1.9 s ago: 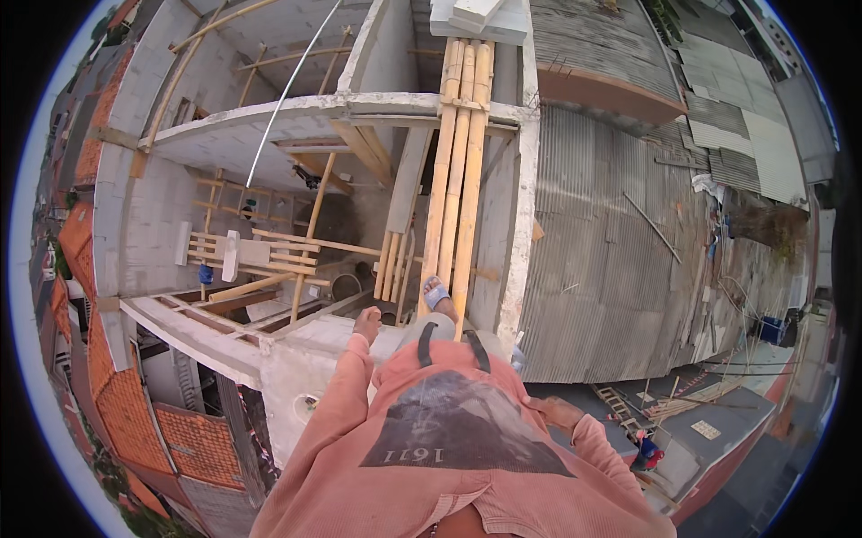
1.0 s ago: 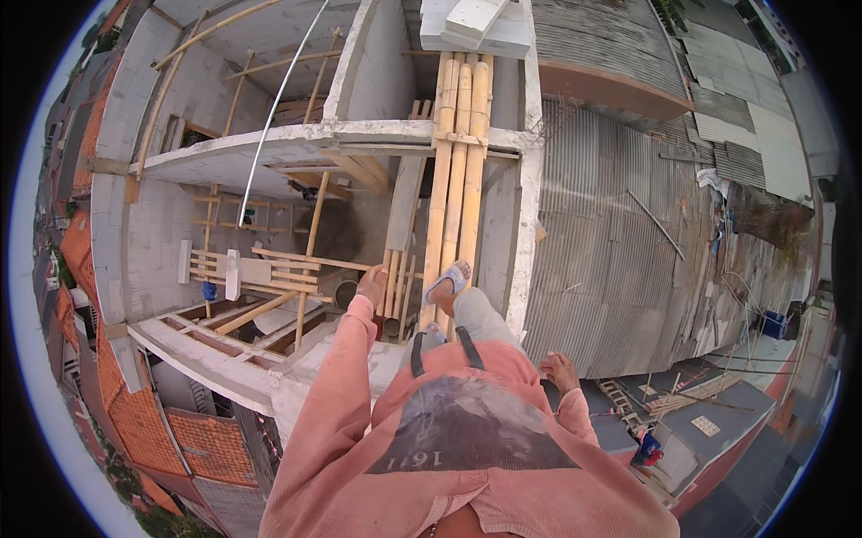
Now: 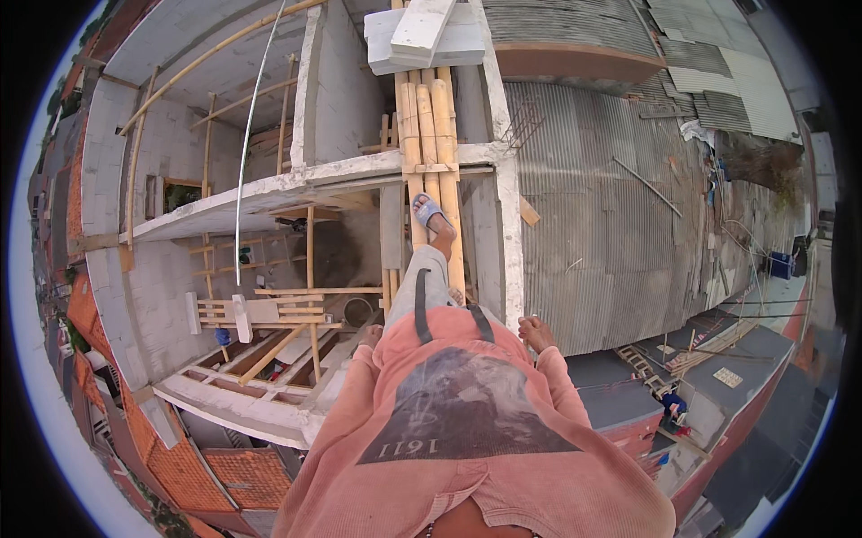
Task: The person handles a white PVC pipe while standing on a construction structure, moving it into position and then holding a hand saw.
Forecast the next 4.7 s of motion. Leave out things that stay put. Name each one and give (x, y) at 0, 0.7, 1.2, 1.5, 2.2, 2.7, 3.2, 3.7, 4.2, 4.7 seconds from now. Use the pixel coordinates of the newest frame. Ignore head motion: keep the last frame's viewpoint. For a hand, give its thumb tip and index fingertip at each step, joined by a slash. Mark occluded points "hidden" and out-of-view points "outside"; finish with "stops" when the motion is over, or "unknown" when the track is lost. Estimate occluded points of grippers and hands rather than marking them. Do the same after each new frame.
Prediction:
left hand: (383, 330)/(382, 330) (367, 209)/(368, 208) (355, 224)/(354, 224) (389, 218)/(392, 221) (440, 146)/(421, 178) (439, 159)/(412, 188) (427, 155)/(406, 185) (451, 18)/(450, 33) outside (466, 41)/(467, 57)
right hand: (522, 320)/(520, 323) (551, 157)/(555, 166) (553, 127)/(561, 130) (553, 98)/(560, 101) (517, 73)/(521, 76) (492, 87)/(496, 89) (484, 93)/(487, 94) (463, 94)/(459, 93) (459, 108)/(455, 108) unknown

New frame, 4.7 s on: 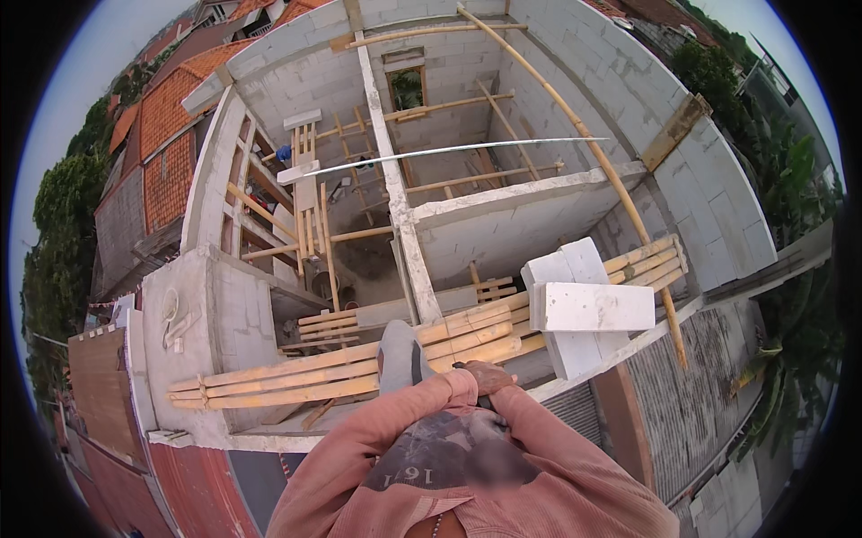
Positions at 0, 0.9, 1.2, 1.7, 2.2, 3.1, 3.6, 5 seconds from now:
left hand: (515, 384)/(503, 384) (414, 363)/(404, 347) (400, 364)/(378, 341) (386, 359)/(365, 336) (378, 358)/(361, 335) (379, 370)/(363, 343) (384, 370)/(368, 342) (563, 326)/(575, 305)

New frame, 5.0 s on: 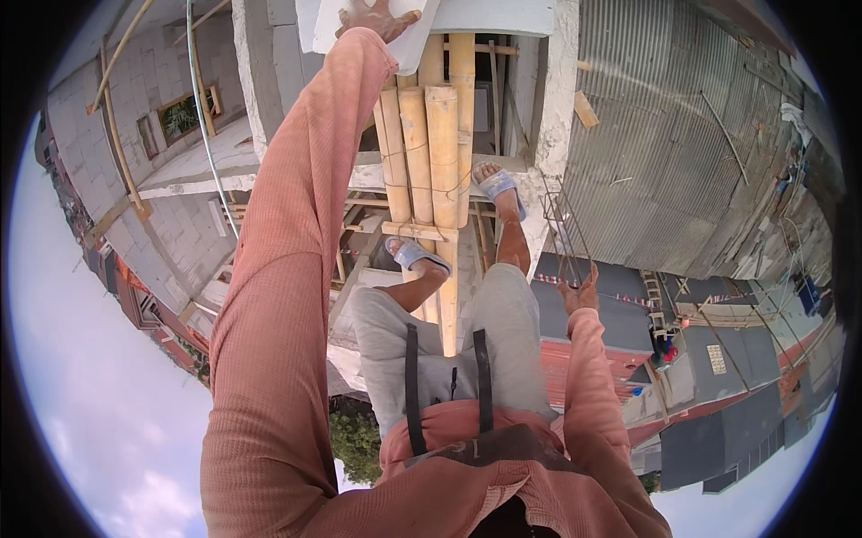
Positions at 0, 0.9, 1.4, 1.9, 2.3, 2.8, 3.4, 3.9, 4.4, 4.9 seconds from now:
left hand: (415, 20)/outside (414, 16)/outside (425, 11)/outside (409, 13)/outside (321, 151)/(305, 136) (326, 248)/(338, 249) (302, 258)/(321, 254) (286, 277)/(275, 261) (286, 275)/(278, 261) (279, 268)/(269, 255)
right hand: (560, 287)/(593, 265) (560, 287)/(595, 263) (566, 276)/(608, 261) (439, 201)/(460, 181) (402, 125)/(438, 105) (411, 126)/(452, 100) (412, 127)/(458, 104) (416, 127)/(459, 103) (421, 124)/(462, 101) (416, 128)/(459, 107)

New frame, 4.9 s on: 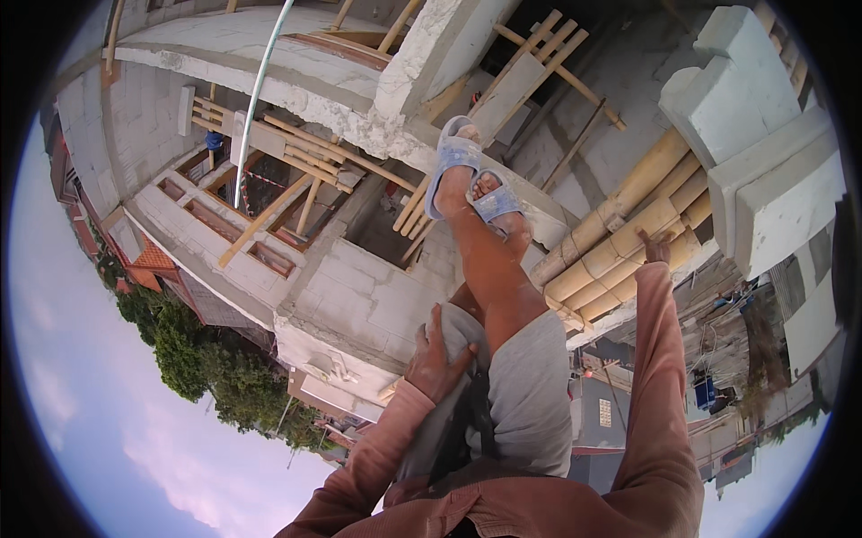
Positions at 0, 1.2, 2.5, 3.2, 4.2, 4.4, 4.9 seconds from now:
long white PVC pipe: (275, 34) (275, 34) (275, 34) outside outside hidden hidden
left hand: (474, 351)/(431, 307) (393, 109)/(384, 88) outside outside (194, 47)/(196, 60) (166, 58)/(167, 76) (144, 161)/(154, 162)
right hand: (637, 229)/(670, 237) (639, 235)/(674, 239) (643, 254)/(671, 256) (651, 251)/(677, 256) (522, 287)/(550, 284) (436, 318)/(457, 312) (470, 346)/(484, 337)

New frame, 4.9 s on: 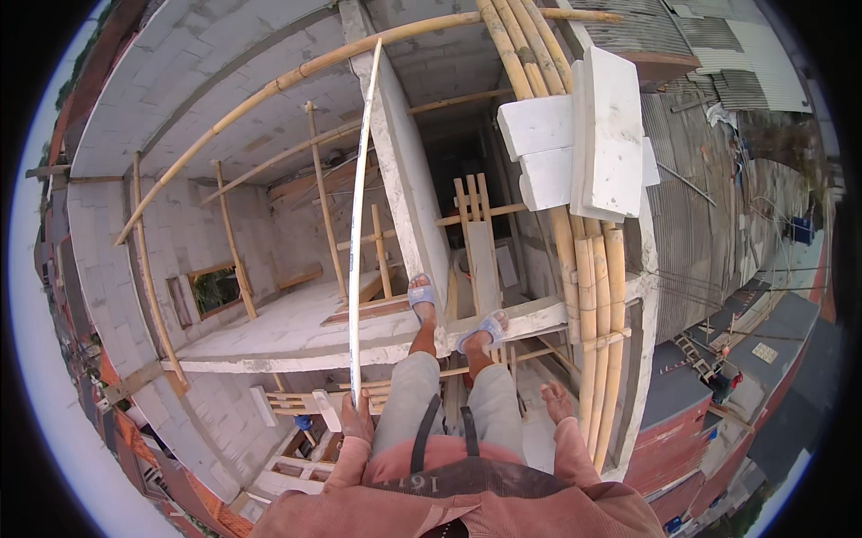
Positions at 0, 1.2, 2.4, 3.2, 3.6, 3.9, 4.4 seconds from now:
long white PVC pipe: (354, 303) (284, 301) (803, 139) hidden hidden (743, 504) (712, 493)
left hand: (363, 393)/(359, 398) (284, 331)/(267, 304) (395, 430)/(387, 420) (378, 370)/(373, 364) (373, 352)/(369, 347) (383, 353)/(380, 346) (386, 372)/(380, 362)
right hand: (543, 388)/(551, 383) (352, 318)/(312, 273) (757, 104)/(752, 102) unknown

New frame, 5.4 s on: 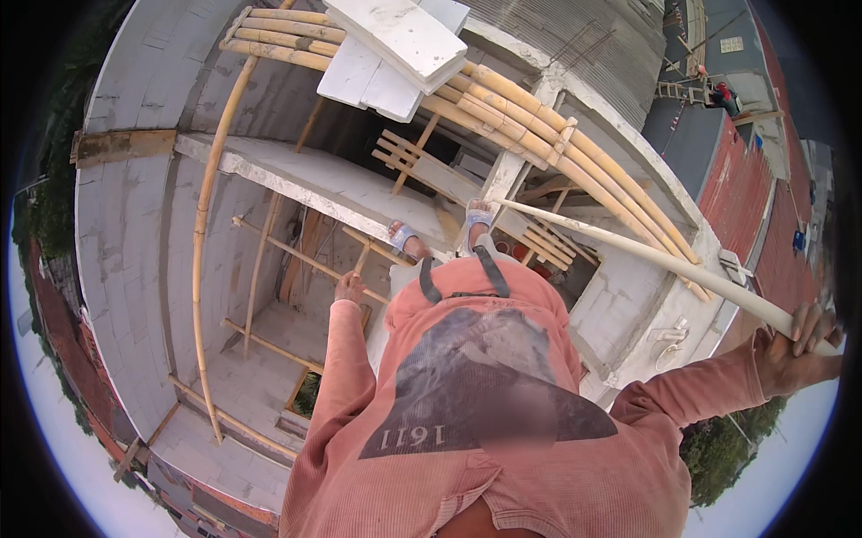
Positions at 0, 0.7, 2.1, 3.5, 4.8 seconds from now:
long white PVC pipe: (781, 320) (748, 403) (677, 326) (650, 325) (636, 322)
left hand: (357, 273)/(356, 272) (343, 255)/(341, 253) (362, 242)/(360, 232) (366, 234)/(356, 229) (333, 240)/(328, 237)

